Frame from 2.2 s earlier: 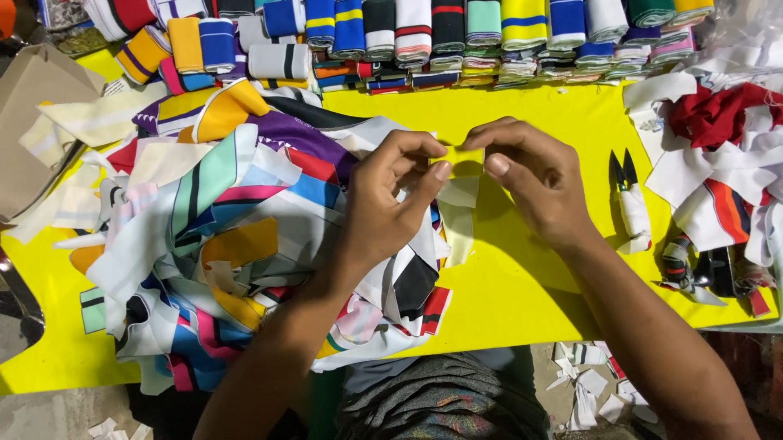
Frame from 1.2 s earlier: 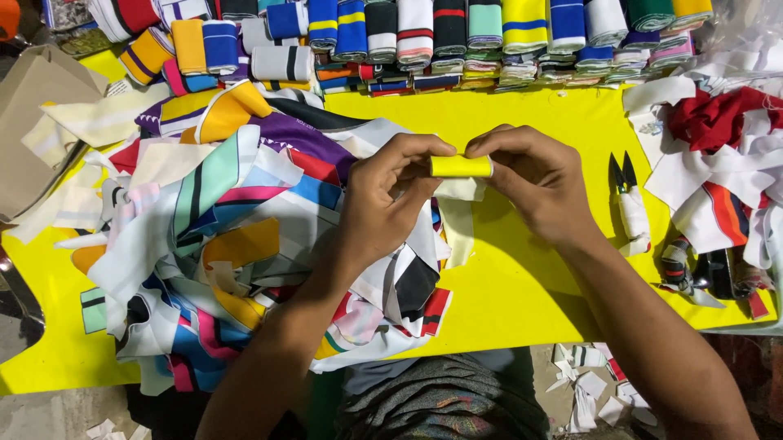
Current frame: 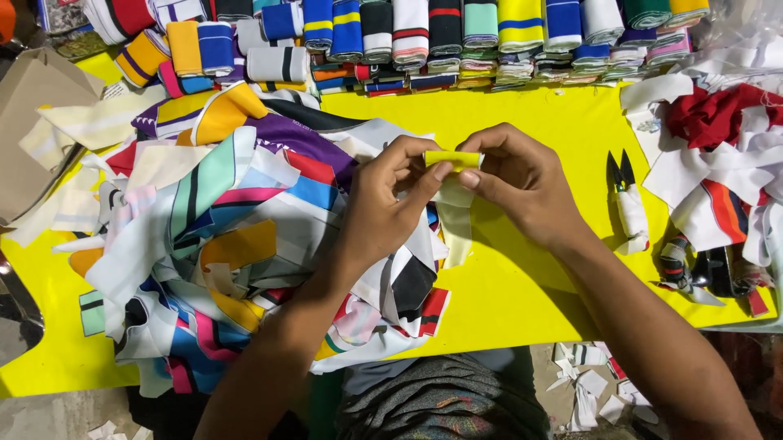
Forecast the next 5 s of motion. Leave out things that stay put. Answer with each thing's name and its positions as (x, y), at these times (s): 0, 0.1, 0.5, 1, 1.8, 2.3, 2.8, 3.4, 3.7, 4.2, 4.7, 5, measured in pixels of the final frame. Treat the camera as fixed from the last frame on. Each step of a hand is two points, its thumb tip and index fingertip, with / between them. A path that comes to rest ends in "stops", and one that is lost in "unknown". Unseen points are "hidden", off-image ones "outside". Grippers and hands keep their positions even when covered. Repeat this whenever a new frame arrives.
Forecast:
left hand: (444, 171)/(444, 155) (448, 174)/(448, 157) (441, 168)/(441, 152) (415, 175)/(436, 161) (443, 179)/(435, 142) (441, 166)/(438, 147) (427, 169)/(437, 152) (444, 170)/(440, 142) (438, 166)/(438, 145) (431, 165)/(435, 146) (436, 167)/(444, 149) (444, 172)/(440, 133)
right hand: (461, 176)/(459, 154) (463, 169)/(459, 152) (463, 173)/(457, 155) (482, 169)/(469, 160) (467, 165)/(469, 150) (465, 168)/(462, 152) (481, 162)/(473, 153) (467, 165)/(468, 134) (466, 165)/(459, 141) (471, 164)/(468, 142) (484, 156)/(469, 137) (467, 166)/(461, 149)

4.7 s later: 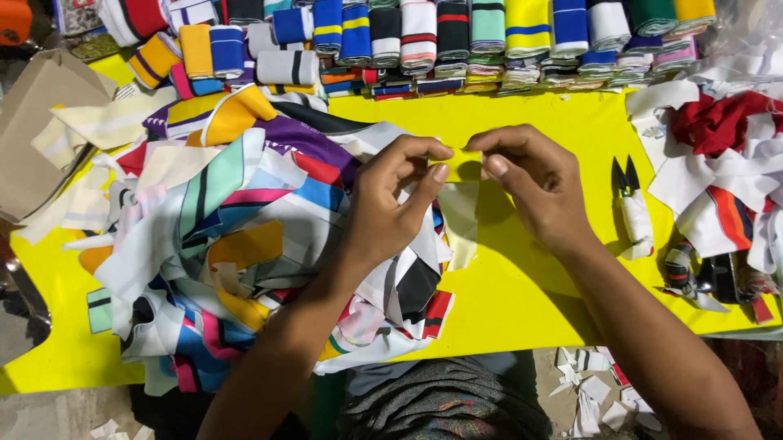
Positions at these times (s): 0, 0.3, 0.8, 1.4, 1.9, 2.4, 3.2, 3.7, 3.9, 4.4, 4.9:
left hand: (441, 169)/(449, 151) (450, 174)/(446, 136) (449, 170)/(447, 151) (426, 166)/(454, 164) (450, 177)/(452, 151) (442, 167)/(443, 147) (438, 175)/(443, 153) (446, 170)/(445, 153) (447, 170)/(445, 148) stops
right hand: (490, 159)/(475, 140) (472, 169)/(467, 152) (474, 169)/(465, 152) (497, 167)/(478, 154) (471, 176)/(468, 156) (471, 173)/(468, 156) (494, 170)/(480, 148) (471, 171)/(469, 139) (466, 175)/(458, 157) (476, 170)/(470, 148) (472, 172)/(465, 137)

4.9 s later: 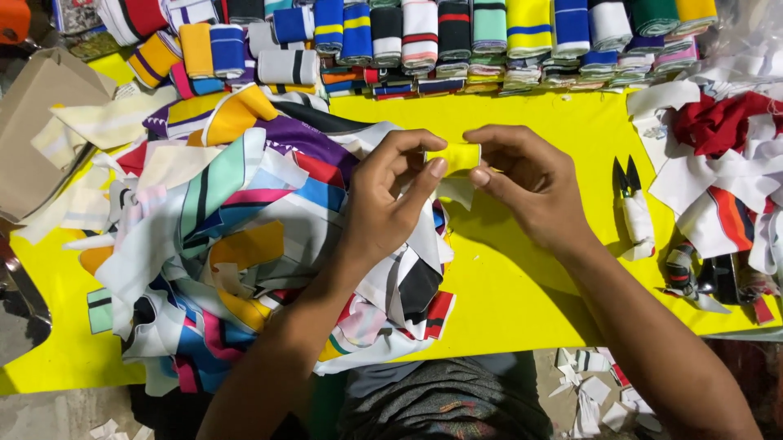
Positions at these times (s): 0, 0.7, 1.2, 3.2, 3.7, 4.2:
yellow fabric strip: (454, 158) (459, 157) (463, 176) hidden (424, 2) hidden
left hand: (441, 171)/(443, 146) (449, 175)/(444, 153) (428, 172)/(450, 157) (414, 72)/(397, 22) (438, 82)/(413, 6) (437, 93)/(409, 13)
right hand: (473, 173)/(465, 138) (472, 178)/(465, 153) (491, 168)/(476, 157) unknown

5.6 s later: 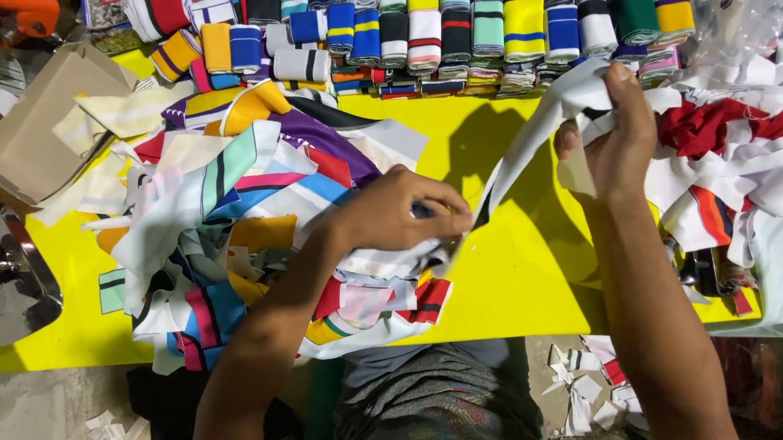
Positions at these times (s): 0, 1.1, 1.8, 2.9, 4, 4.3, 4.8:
black and white fabric strip: (520, 153) (504, 190) (444, 128) (520, 147) (482, 148) (471, 155) (464, 153)
left hand: (466, 227)/(471, 221) (414, 221)/(436, 217) (454, 200)/(481, 117) (467, 262)/(474, 226) (473, 176)/(451, 159) (459, 159)/(459, 135) (455, 157)/(459, 142)
right hand: (606, 75)/(594, 89) (629, 84)/(620, 109) (472, 191)/(468, 154) (545, 157)/(553, 50) (490, 159)/(464, 114) (484, 159)/(468, 126) (478, 155)/(466, 147)

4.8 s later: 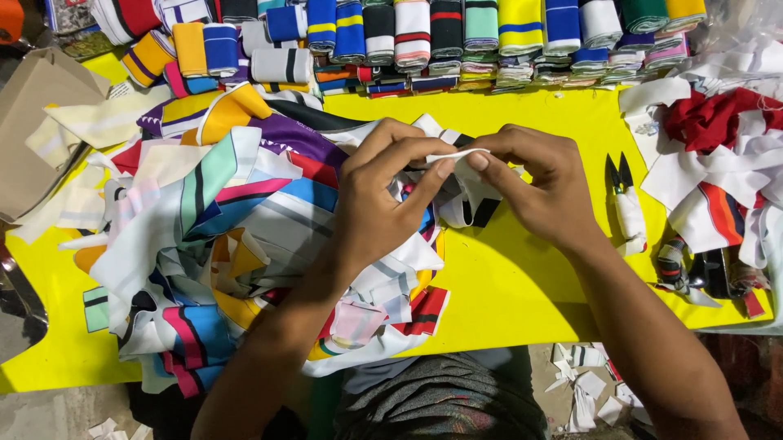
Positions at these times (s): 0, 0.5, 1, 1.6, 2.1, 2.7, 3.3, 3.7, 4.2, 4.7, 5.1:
left hand: (449, 164)/(453, 147) (442, 156)/(444, 151) (442, 158)/(439, 151) (442, 167)/(443, 154) (425, 169)/(441, 158) (437, 168)/(443, 146) (441, 165)/(441, 157) (436, 169)/(440, 155) (420, 167)/(439, 155) (437, 168)/(434, 130) (437, 165)/(441, 154)
right hand: (475, 158)/(461, 150) (476, 161)/(463, 154) (465, 166)/(454, 154) (464, 170)/(453, 155) (480, 162)/(466, 150) (462, 173)/(456, 142) (463, 178)/(453, 161) (469, 171)/(462, 153) (487, 172)/(459, 158) (468, 166)/(457, 152) (464, 170)/(456, 157)

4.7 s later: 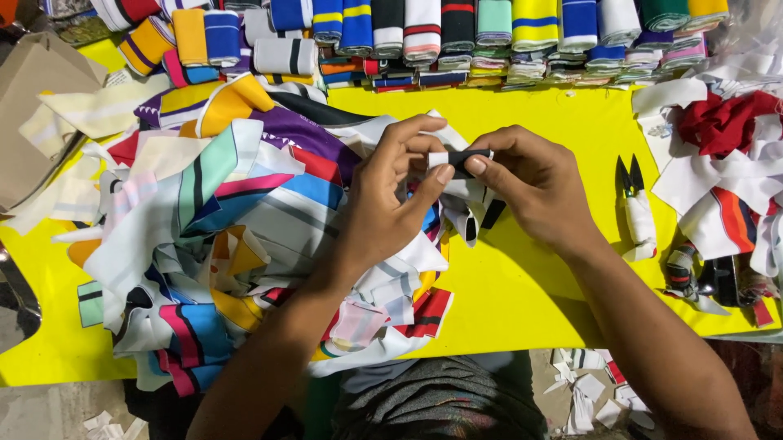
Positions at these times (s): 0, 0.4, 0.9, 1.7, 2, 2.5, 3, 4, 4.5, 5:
left hand: (444, 167)/(441, 127) (444, 163)/(448, 152) (446, 166)/(451, 150) (446, 173)/(459, 156) (448, 168)/(457, 155) (447, 171)/(445, 152) (448, 169)/(446, 157) (440, 165)/(439, 152) (440, 167)/(440, 152) (426, 172)/(448, 158)
right hand: (475, 165)/(464, 150) (470, 169)/(463, 155) (471, 172)/(464, 153) (498, 167)/(468, 150) (468, 175)/(462, 144) (471, 174)/(463, 157) (473, 173)/(460, 159) (470, 173)/(463, 145) (472, 173)/(464, 149) (498, 173)/(478, 154)

